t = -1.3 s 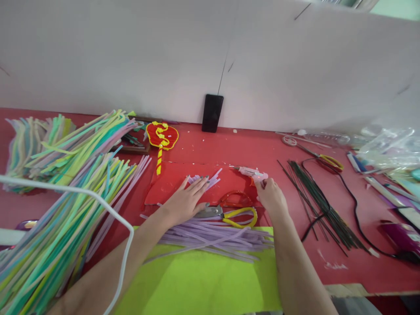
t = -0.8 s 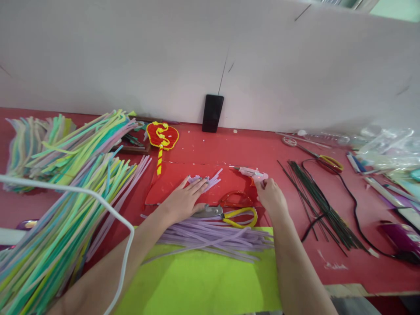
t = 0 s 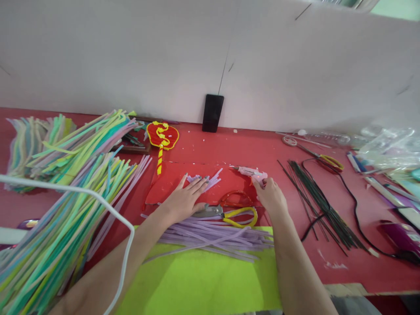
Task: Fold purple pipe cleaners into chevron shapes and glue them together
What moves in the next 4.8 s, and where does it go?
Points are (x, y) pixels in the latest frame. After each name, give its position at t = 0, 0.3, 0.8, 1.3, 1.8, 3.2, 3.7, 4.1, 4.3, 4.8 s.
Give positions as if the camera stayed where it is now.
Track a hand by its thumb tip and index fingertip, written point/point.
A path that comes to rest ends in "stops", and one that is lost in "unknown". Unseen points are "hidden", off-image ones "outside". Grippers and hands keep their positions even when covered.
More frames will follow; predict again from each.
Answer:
pink hot glue gun: (253, 174) (253, 174) (254, 174) (253, 174) (254, 174) (250, 170) (267, 165) (264, 165) (259, 167) (235, 175)
left hand: (207, 204)/(211, 184) (207, 200)/(210, 180) (205, 197)/(210, 181) (207, 202)/(213, 185) (207, 201)/(211, 185) (197, 193)/(202, 185) (201, 192)/(205, 176) (202, 191)/(206, 176) (204, 193)/(207, 176) (200, 192)/(204, 176)
right hand: (254, 180)/(261, 184) (255, 179)/(261, 184) (255, 180)/(261, 185) (255, 180)/(261, 184) (255, 180)/(261, 184) (242, 184)/(255, 177) (257, 179)/(272, 172) (255, 179)/(270, 172) (251, 180)/(265, 174) (235, 189)/(242, 180)

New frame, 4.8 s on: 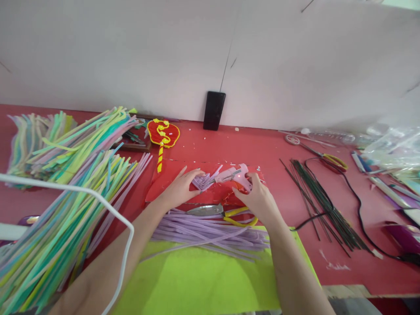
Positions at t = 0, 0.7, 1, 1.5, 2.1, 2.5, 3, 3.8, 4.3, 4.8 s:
pink hot glue gun: (236, 174) (233, 175) (232, 176) (235, 174) (240, 173) (243, 172) (258, 173) stops
left hand: (200, 190)/(205, 174) (205, 189)/(206, 171) (204, 190)/(206, 181) (204, 190)/(206, 179) (199, 190)/(200, 172) (197, 189)/(199, 178) (198, 189)/(198, 184) (203, 191)/(202, 191) (204, 190)/(203, 190) (203, 188)/(203, 184)
right hand: (236, 188)/(243, 179) (234, 189)/(240, 179) (234, 189)/(240, 179) (237, 188)/(243, 178) (241, 187)/(247, 178) (242, 185)/(249, 178) (255, 182)/(265, 177) (227, 185)/(223, 187) (211, 192)/(204, 192) (212, 192)/(206, 195)

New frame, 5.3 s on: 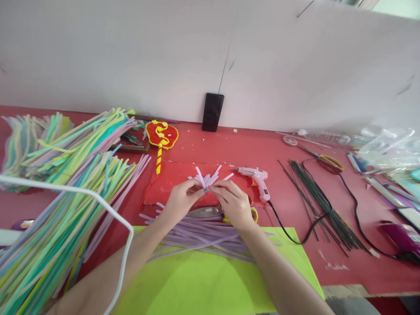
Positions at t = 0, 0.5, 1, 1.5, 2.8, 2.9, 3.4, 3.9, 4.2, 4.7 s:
V-shaped purple pipe cleaner: (207, 186) (192, 171) (212, 183) (212, 186) (208, 181) (208, 180) (209, 182) (210, 181) (211, 182) (210, 186)
left hand: (206, 191)/(206, 192) (192, 172)/(188, 173) (212, 184)/(207, 184) (214, 188)/(210, 187) (202, 175)/(205, 182) (204, 177)/(204, 182) (203, 177)/(201, 181) (205, 179)/(204, 178) (208, 183)/(204, 180) (212, 187)/(209, 186)
right hand: (218, 193)/(206, 189) (225, 182)/(223, 177) (220, 177)/(218, 185) (221, 177)/(220, 185) (220, 188)/(210, 185) (218, 189)/(208, 186) (218, 188)/(210, 186) (221, 177)/(218, 181) (220, 177)/(217, 182) (219, 178)/(217, 187)

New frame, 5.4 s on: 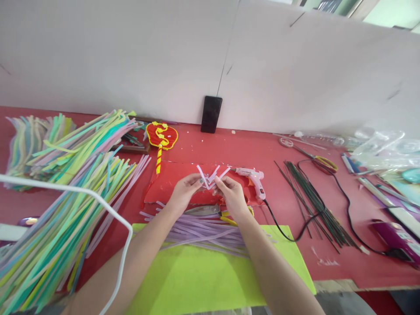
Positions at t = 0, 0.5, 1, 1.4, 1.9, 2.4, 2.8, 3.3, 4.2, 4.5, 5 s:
left hand: (206, 181)/(204, 179) (194, 174)/(194, 175) (196, 182)/(196, 178) (189, 171)/(187, 170) (196, 175)/(193, 173) (194, 176)/(193, 173) (192, 172)/(191, 169) (195, 179)/(195, 175) (195, 182)/(196, 178) (201, 191)/(201, 185) (202, 190)/(202, 188)
right hand: (215, 178)/(215, 186) (213, 179)/(214, 188) (214, 181)/(219, 175) (214, 182)/(214, 183) (208, 189)/(207, 190) (232, 177)/(231, 181) (249, 171)/(244, 177) (210, 185)/(209, 184) (216, 183)/(209, 180) (215, 184)/(203, 178) (216, 186)/(203, 181)

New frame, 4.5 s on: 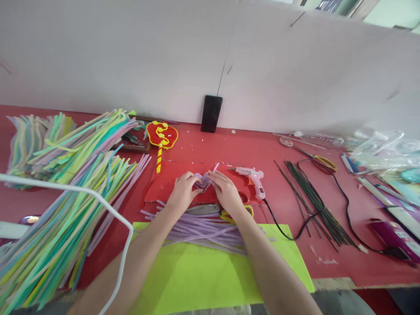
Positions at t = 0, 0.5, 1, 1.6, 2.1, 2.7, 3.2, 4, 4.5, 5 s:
left hand: (201, 190)/(201, 184) (202, 189)/(202, 187) (202, 190)/(202, 186) (201, 188)/(201, 185) (201, 188)/(202, 183) (178, 170)/(183, 166) (201, 190)/(206, 179) (201, 189)/(205, 175) (202, 188)/(207, 174) unknown
right hand: (215, 183)/(204, 177) (216, 185)/(203, 180) (216, 187)/(202, 179) (217, 187)/(201, 180) (218, 190)/(202, 180) (207, 193)/(201, 179) unknown

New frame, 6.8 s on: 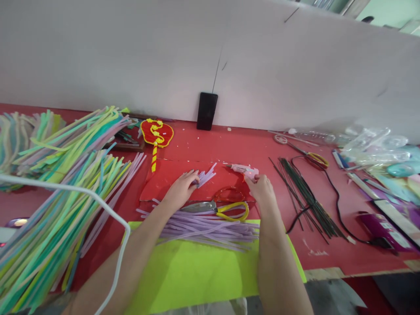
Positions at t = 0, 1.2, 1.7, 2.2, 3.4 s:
pink hot glue gun: (248, 172) (225, 166) (222, 166) (223, 165) (231, 165)
right hand: (248, 176)/(253, 178) (225, 177)/(229, 176) (219, 176)/(225, 176) (216, 179)/(225, 178) (227, 180)/(233, 172)

